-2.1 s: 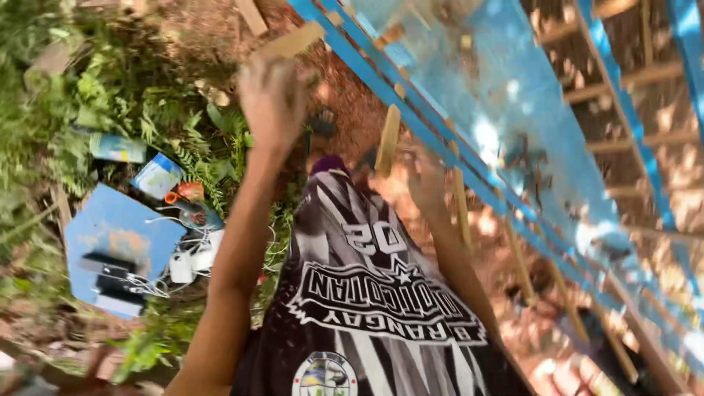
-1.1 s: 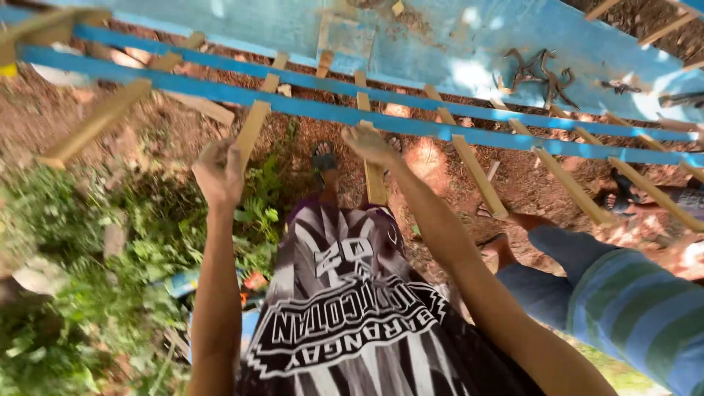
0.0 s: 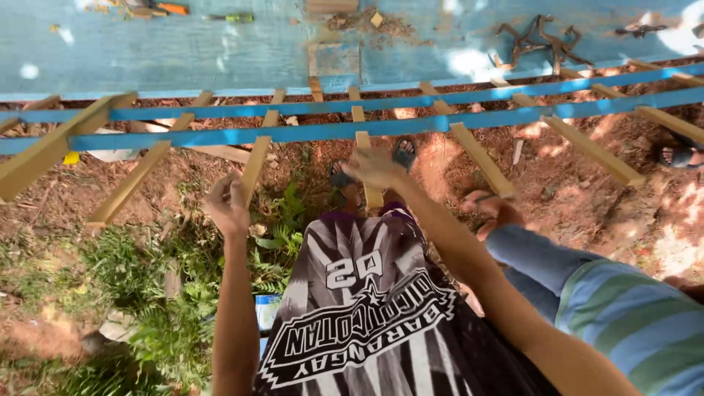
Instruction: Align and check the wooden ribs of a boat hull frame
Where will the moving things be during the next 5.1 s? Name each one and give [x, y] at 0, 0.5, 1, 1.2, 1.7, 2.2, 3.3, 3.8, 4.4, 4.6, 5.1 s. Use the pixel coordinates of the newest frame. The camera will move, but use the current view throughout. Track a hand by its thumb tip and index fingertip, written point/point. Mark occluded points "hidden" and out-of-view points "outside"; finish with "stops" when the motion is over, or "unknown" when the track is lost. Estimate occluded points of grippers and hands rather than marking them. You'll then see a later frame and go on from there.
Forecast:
right hand: [346, 167]/[352, 167] [350, 160]/[360, 147] [362, 153]/[361, 156] [355, 178]/[363, 164] [361, 169]/[356, 172] [369, 192]/[364, 186] [375, 174]/[380, 161] [376, 153]/[372, 155] [371, 141]/[366, 149] [381, 175]/[368, 176] [381, 164]/[366, 170]

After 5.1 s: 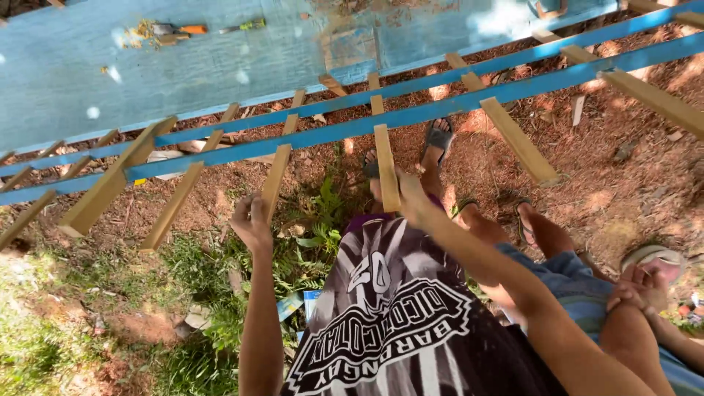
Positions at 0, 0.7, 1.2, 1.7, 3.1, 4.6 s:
left hand: [257, 196]/[263, 194] [257, 198]/[263, 195] [261, 194]/[267, 192] [296, 195]/[289, 184] [394, 178]/[382, 163] [373, 176]/[384, 175]
right hand: [394, 162]/[378, 170] [396, 176]/[378, 181] [404, 177]/[394, 191] [395, 124]/[403, 127] [511, 144]/[527, 139] [513, 139]/[520, 139]

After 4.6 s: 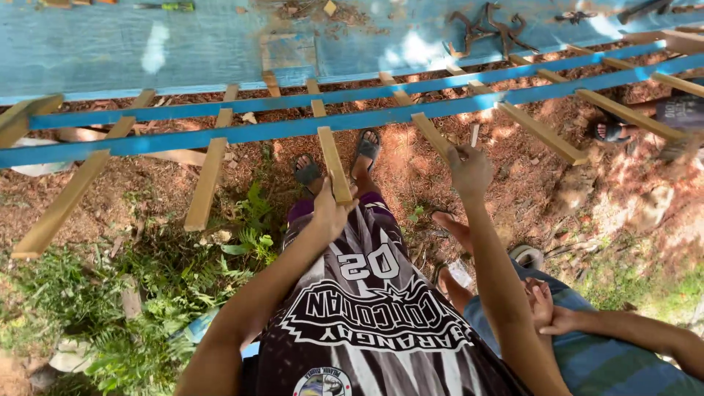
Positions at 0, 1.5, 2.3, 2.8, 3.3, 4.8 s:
left hand: [325, 177]/[334, 177] [332, 169]/[348, 171] [328, 136]/[340, 135] [326, 136]/[343, 151] [327, 154]/[344, 157] [328, 159]/[349, 170]

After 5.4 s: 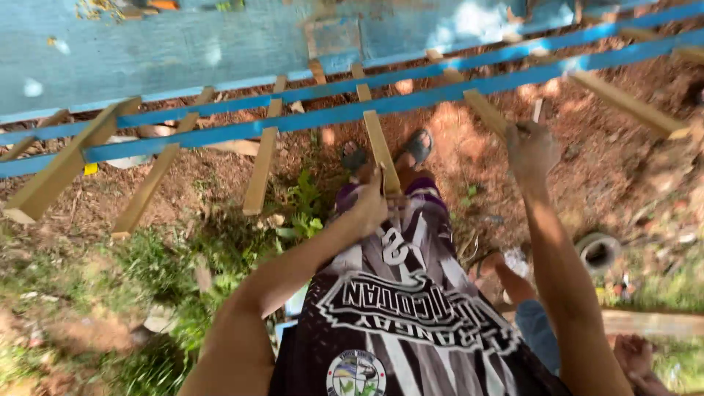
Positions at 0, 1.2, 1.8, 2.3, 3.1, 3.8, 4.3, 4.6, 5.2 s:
left hand: [377, 162]/[388, 172] [382, 159]/[399, 167] [395, 164]/[371, 165] [390, 158]/[384, 153] [430, 148]/[405, 138] [427, 195]/[406, 172] [427, 156]/[405, 142] [428, 169]/[411, 164] [421, 162]/[400, 151]

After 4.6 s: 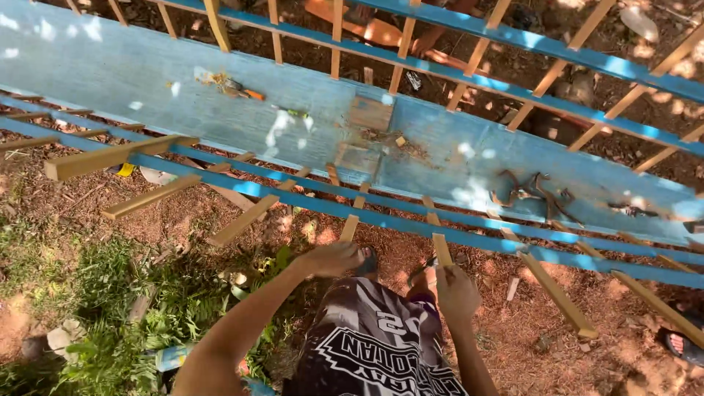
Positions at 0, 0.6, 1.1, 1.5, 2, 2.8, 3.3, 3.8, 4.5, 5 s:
left hand: [364, 266]/[358, 261] [366, 263]/[357, 251] [362, 277]/[349, 259] [368, 266]/[359, 244] [375, 244]/[367, 234] [363, 275]/[353, 254] [369, 265]/[356, 254] [370, 256]/[356, 242] [360, 268]/[344, 267] [371, 266]/[356, 255]

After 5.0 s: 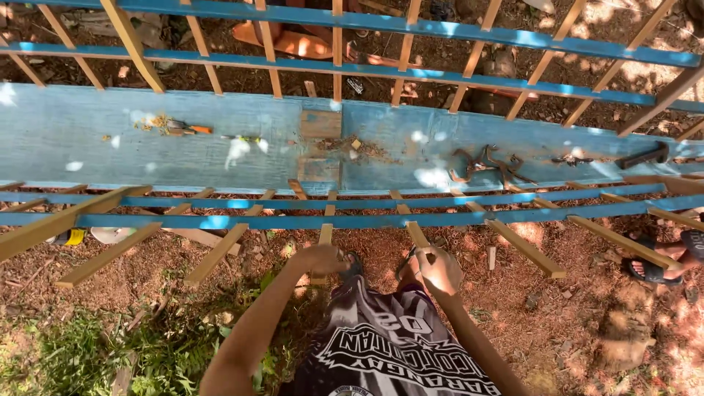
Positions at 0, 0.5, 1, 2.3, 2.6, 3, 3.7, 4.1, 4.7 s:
left hand: [354, 266]/[338, 261] [336, 242]/[329, 244] [317, 286]/[320, 286] [327, 246]/[325, 254] [326, 245]/[323, 248] [327, 247]/[323, 248] [325, 246]/[325, 255] [323, 244]/[322, 249] [330, 242]/[323, 249]
right hand: [421, 250]/[421, 255] [422, 250]/[423, 254] [417, 255]/[421, 259] [415, 252]/[411, 238] [426, 243]/[410, 239] [411, 241]/[407, 234] [444, 278]/[423, 267] [416, 246]/[406, 235] [411, 255]/[397, 238]

